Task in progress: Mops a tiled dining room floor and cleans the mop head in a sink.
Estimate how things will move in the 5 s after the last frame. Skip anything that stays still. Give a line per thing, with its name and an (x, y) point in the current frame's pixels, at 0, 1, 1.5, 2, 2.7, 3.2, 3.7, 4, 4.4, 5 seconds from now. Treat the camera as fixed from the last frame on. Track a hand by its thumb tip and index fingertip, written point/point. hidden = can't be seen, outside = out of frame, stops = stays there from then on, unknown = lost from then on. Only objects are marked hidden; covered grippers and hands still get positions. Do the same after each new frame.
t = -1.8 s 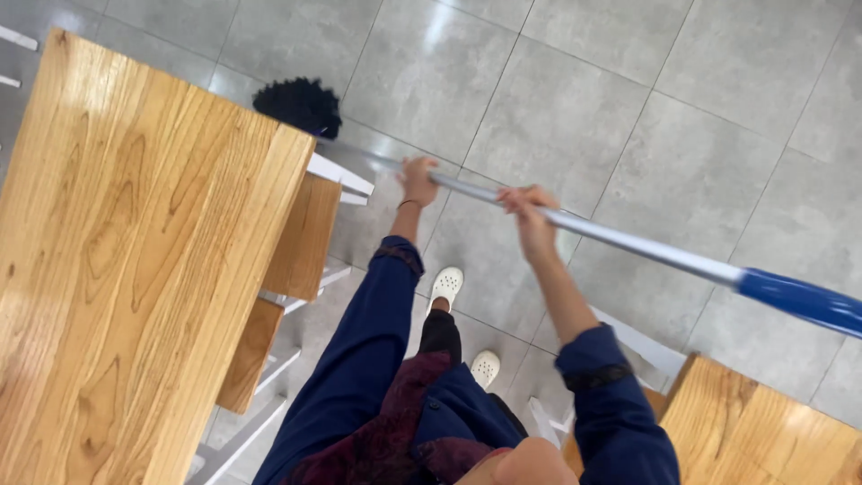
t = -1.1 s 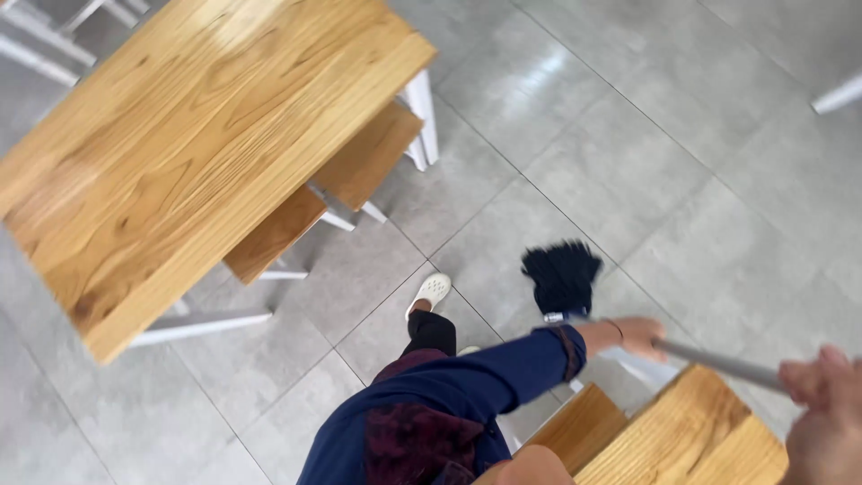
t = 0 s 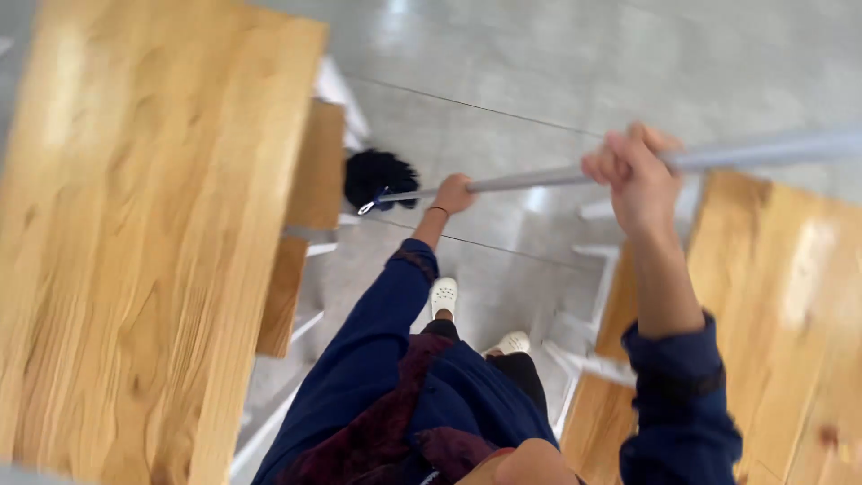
string mop with silver and blue handle: (488, 185) (624, 309) (656, 247) (514, 292) (642, 484) (492, 474) (385, 437) outside outside outside
left hand: (479, 194)/(474, 194) (596, 296)/(593, 295) (634, 243)/(624, 242) (503, 278)/(497, 279) (610, 427)/(609, 428) (493, 423)/(490, 420) (388, 380)/(387, 382) (472, 440)/(469, 439) outside outside
right hand: (620, 135)/(639, 171) (762, 427)/(760, 452) (834, 270)/(833, 313) (646, 290)/(659, 321) outside outside outside outside outside outside

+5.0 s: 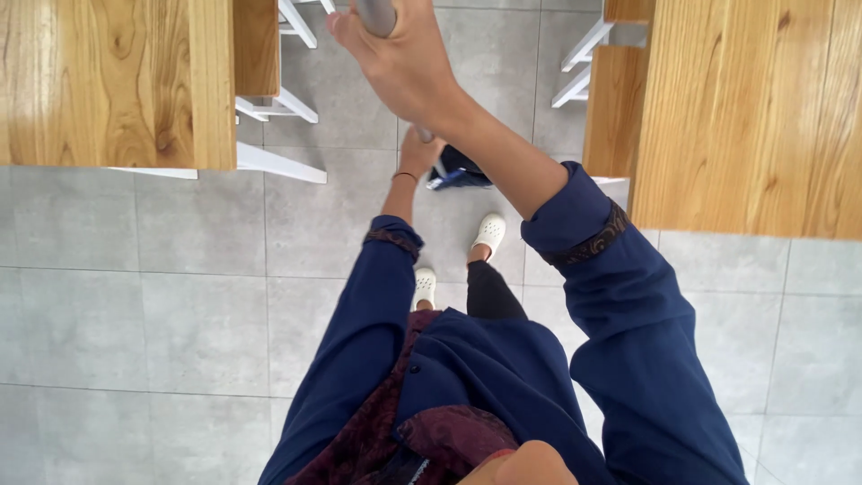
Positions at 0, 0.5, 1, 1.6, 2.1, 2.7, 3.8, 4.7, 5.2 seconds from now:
string mop with silver and blue handle: (424, 133) (331, 241) (511, 304) outside outside outside outside outside outside
left hand: (449, 132)/(442, 126) (337, 233)/(333, 234) (483, 276)/(476, 278) outside/(834, 480) outside outside outside outside outside
right hand: (333, 17)/(364, 44) (332, 212)/(366, 221) (598, 344)/(627, 360) outside outside outside outside outside outside

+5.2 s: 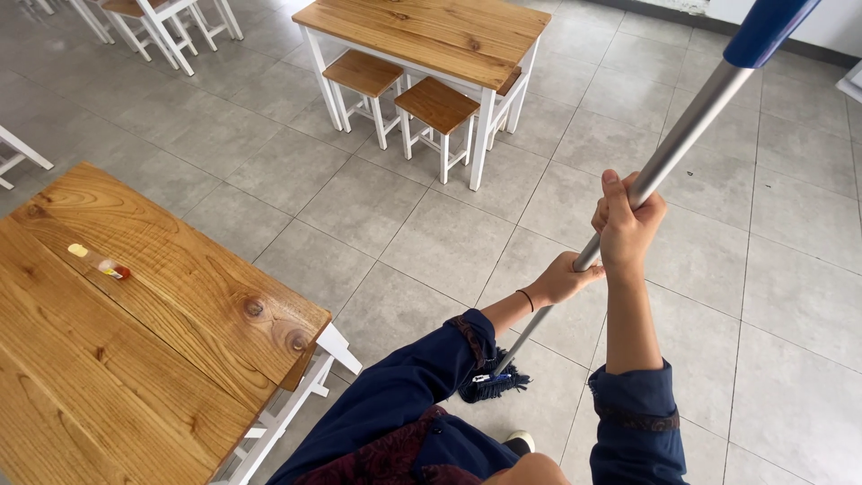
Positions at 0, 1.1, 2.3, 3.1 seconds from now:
string mop with silver and blue handle: (587, 256) (583, 244) (572, 241) (564, 253)
left hand: (605, 269)/(581, 283) (603, 259)/(577, 272) (591, 256)/(567, 269) (573, 270)/(558, 283)
right hand: (610, 172)/(623, 208) (603, 159)/(616, 194) (585, 157)/(598, 187) (585, 154)/(588, 182)

